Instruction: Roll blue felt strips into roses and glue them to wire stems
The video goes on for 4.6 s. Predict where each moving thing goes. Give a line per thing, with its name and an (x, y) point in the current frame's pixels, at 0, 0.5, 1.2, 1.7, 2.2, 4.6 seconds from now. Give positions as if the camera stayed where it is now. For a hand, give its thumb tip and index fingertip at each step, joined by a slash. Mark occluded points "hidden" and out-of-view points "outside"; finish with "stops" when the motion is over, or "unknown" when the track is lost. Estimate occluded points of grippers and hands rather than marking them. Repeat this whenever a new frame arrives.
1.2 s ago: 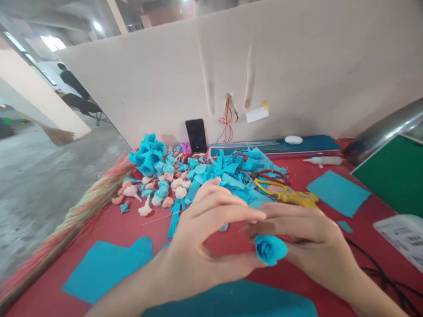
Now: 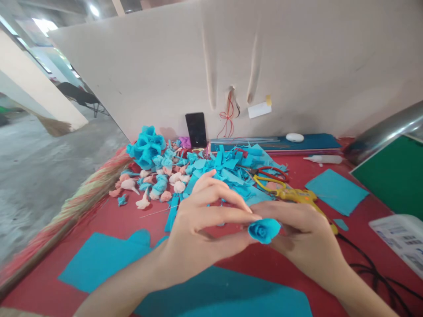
blue felt rose on wire stem: (264, 231) (260, 231) (268, 236) (268, 239) (275, 249) (282, 230)
left hand: (250, 225)/(260, 227) (251, 234)/(250, 238) (263, 245)/(265, 238) (266, 251)/(268, 238) (265, 252)/(278, 238) (199, 267)/(201, 255)
right hand: (251, 224)/(244, 231) (293, 232)/(278, 237) (282, 237)/(280, 247) (289, 241)/(285, 256) (284, 226)/(281, 219) (294, 306)/(274, 291)

